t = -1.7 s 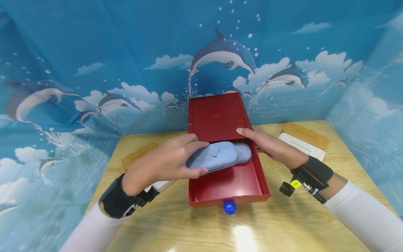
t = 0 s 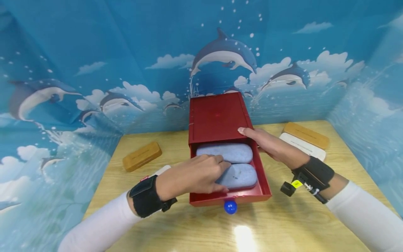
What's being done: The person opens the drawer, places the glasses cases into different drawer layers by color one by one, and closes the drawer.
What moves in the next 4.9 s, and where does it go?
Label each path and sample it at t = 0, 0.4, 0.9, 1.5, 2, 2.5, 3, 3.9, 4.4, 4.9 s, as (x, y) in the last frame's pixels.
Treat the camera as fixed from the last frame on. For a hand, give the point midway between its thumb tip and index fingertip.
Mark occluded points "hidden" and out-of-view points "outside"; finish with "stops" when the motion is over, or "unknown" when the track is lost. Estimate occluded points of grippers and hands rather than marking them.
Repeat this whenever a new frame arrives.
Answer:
blue glasses case: (227, 177) (227, 178) (227, 178) (226, 179) (226, 179) (226, 179) (226, 179) (226, 177) (224, 162) (224, 157)
blue glasses case: (224, 153) (224, 153) (224, 153) (224, 153) (224, 153) (224, 153) (224, 153) (225, 152) (223, 144) (223, 143)
red drawer with blue knob: (230, 194) (230, 194) (230, 194) (230, 194) (230, 194) (230, 194) (230, 194) (228, 194) (225, 177) (226, 171)
left hand: (228, 179) (227, 180) (228, 180) (207, 158) (175, 162) (196, 205) (223, 216) (230, 206) (227, 187) (227, 180)

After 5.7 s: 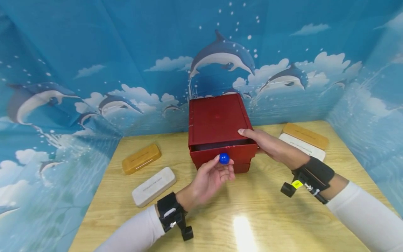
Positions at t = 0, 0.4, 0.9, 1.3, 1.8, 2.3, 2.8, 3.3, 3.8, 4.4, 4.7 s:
red drawer with blue knob: hidden (223, 161) (223, 161) (223, 161) (223, 161) (223, 161) (223, 160) (224, 166) (225, 171) (227, 177) (226, 180)
left hand: (225, 160) (223, 154) (224, 154) (222, 163) (222, 170) (225, 163) (225, 163) (227, 171) (229, 183) (233, 197) (232, 203)

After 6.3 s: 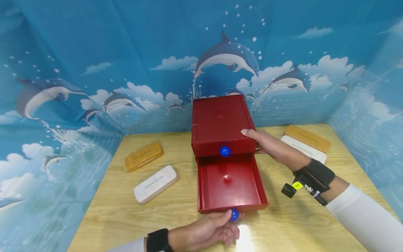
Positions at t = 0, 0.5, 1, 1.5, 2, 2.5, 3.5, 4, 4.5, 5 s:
white glasses case: (156, 184) (156, 184) (156, 184) (156, 184) (156, 184) (157, 183) (158, 184) (162, 183) (169, 179) (194, 176)
left hand: (236, 216) (230, 232) (203, 240) (175, 190) (162, 179) (160, 182) (163, 181) (167, 179) (173, 177) (195, 176)

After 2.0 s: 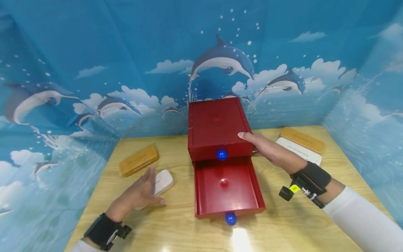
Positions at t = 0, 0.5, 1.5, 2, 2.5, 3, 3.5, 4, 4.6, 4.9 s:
white glasses case: (154, 188) (153, 188) (154, 189) (158, 188) (165, 185) (190, 181) (217, 179) (229, 178) (229, 175) (228, 173)
left hand: (158, 184) (156, 186) (159, 185) (163, 183) (170, 182) (192, 181) (221, 180) (231, 181) (232, 177) (231, 177)

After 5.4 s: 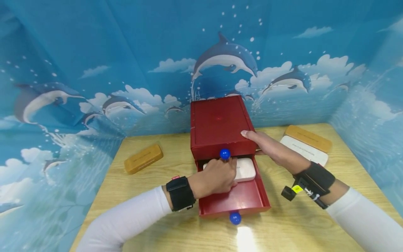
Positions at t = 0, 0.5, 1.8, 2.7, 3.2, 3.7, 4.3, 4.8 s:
left hand: (235, 173) (235, 171) (235, 181) (202, 130) stops
right hand: (240, 134) (240, 134) (239, 134) (239, 134) (239, 134) (244, 129) (282, 140) (295, 153)

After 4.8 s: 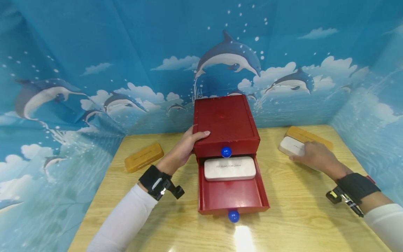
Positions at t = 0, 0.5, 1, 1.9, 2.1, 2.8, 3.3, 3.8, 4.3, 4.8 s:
white glasses case: (302, 151) (301, 151) (301, 151) (295, 145) (293, 142) (286, 146) (268, 156) (235, 176) (229, 187) (230, 192)
right hand: (297, 154) (299, 152) (300, 153) (294, 147) (293, 145) (288, 145) (267, 157) (235, 177) (228, 188) (232, 196)

